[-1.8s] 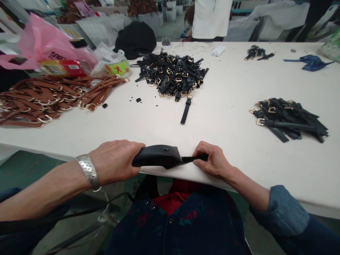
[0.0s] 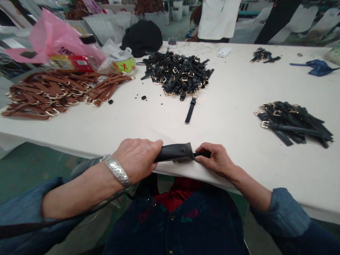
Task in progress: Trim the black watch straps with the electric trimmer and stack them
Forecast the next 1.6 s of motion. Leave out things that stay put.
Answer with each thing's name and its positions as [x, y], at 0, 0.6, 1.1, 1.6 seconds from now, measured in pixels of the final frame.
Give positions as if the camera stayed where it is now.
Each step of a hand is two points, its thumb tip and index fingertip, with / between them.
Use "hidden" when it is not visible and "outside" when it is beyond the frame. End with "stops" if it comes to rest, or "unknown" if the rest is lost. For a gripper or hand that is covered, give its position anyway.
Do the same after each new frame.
black electric trimmer: [171, 152] [160, 161] [160, 158] [161, 158]
left hand: [154, 159]/[154, 154] [141, 172]/[142, 166] [142, 168]/[144, 163] [142, 168]/[146, 163]
right hand: [198, 158]/[197, 156] [197, 161]/[196, 154] [193, 156]/[189, 152] [191, 156]/[189, 154]

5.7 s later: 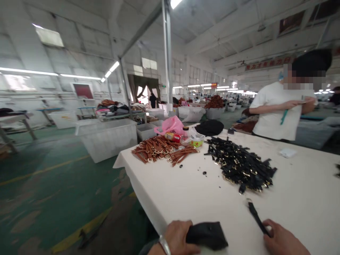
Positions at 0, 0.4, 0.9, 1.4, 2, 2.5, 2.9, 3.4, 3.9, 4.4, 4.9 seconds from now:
black electric trimmer: [205, 234] [205, 229] [211, 234] [216, 233] [217, 235] [218, 231] [213, 232] [209, 232] [222, 235] [224, 249] [235, 239]
black watch strap with gold buckle: hidden outside [250, 254] outside outside outside outside outside outside outside outside
left hand: [196, 246]/[191, 234] [200, 242]/[193, 227] [207, 247]/[198, 232] [213, 247]/[200, 234] [214, 248]/[201, 235] [215, 248]/[200, 232] [210, 245]/[197, 232] [208, 248]/[194, 236] [218, 249]/[204, 238] outside/[206, 246] [232, 253]/[217, 237]

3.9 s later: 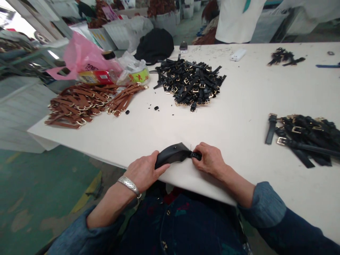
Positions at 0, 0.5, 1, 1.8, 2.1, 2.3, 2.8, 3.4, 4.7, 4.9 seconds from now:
black electric trimmer: [172, 154] [173, 161] [181, 152] [179, 152] [169, 154] [177, 157] [164, 154] [160, 165] [165, 157] [168, 156]
left hand: [167, 165]/[158, 162] [168, 172]/[158, 168] [177, 162]/[167, 157] [174, 162]/[164, 158] [167, 165]/[156, 161] [174, 168]/[164, 163] [163, 165]/[154, 162] [156, 177]/[147, 174] [157, 164]/[152, 159] [159, 162]/[156, 157]
right hand: [197, 158]/[196, 156] [200, 160]/[198, 157] [199, 159]/[200, 156] [199, 159]/[200, 155] [200, 159]/[200, 157] [200, 159]/[200, 157] [198, 157]/[196, 156] [194, 162]/[191, 162] [194, 160]/[187, 158] [194, 160]/[188, 158]

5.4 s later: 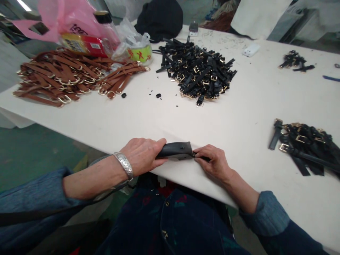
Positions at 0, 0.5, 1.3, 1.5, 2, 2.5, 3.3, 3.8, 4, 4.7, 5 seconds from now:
black electric trimmer: [173, 150] [174, 149] [175, 153] [168, 152] [172, 150] [171, 150] [182, 148] [181, 151] [181, 149] [178, 145] [167, 144]
left hand: [165, 158]/[158, 150] [168, 157]/[163, 150] [166, 161]/[160, 153] [160, 162]/[154, 154] [165, 159]/[157, 150] [164, 159]/[157, 152] [173, 154]/[168, 145] [171, 157]/[167, 148] [171, 155]/[166, 148] [171, 152]/[166, 147] [160, 155]/[152, 147]
right hand: [198, 159]/[196, 160] [199, 158]/[197, 160] [200, 158]/[201, 155] [202, 159]/[200, 156] [199, 159]/[197, 155] [197, 160]/[194, 156] [197, 161]/[200, 159] [199, 162]/[202, 163] [197, 162]/[202, 163] [197, 161]/[199, 160] [196, 159]/[195, 155]

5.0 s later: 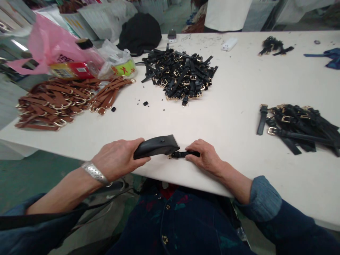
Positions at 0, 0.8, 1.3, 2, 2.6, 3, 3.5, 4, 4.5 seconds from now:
black electric trimmer: [156, 147] [168, 160] [169, 153] [163, 148] [166, 146] [148, 151] [159, 153] [155, 155] [154, 156]
left hand: [149, 158]/[141, 152] [157, 170]/[153, 165] [158, 166]/[153, 159] [154, 160]/[147, 154] [159, 156]/[150, 150] [142, 163]/[134, 158] [151, 166]/[146, 160] [149, 166]/[143, 161] [145, 167]/[144, 159]
right hand: [188, 157]/[186, 153] [191, 157]/[186, 153] [191, 153]/[187, 152] [191, 148]/[189, 150] [190, 147]/[190, 149] [190, 147]/[189, 150] [190, 151]/[188, 152] [190, 154]/[189, 151] [191, 154]/[188, 150]

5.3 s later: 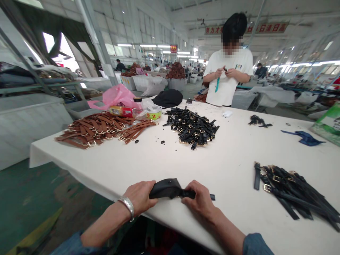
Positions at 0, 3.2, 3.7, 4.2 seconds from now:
black electric trimmer: [165, 188] [135, 159] stops
bunch of black watch straps: [192, 126] [181, 129] [185, 133] [186, 130]
left hand: [156, 199]/[155, 191] [131, 164]/[125, 166] stops
right hand: [187, 199]/[186, 194] [177, 124]/[180, 127] [182, 124]/[187, 124] [157, 132]/[158, 130]

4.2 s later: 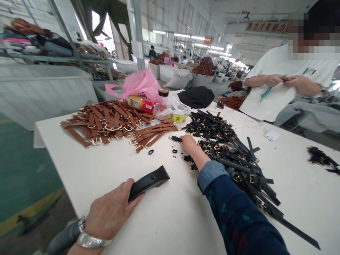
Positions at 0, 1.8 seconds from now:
black watch strap with gold buckle: [178, 140] [278, 223]
left hand: [140, 193]/[132, 189] [146, 189]/[131, 184]
right hand: [180, 141]/[181, 139] [276, 227]/[271, 219]

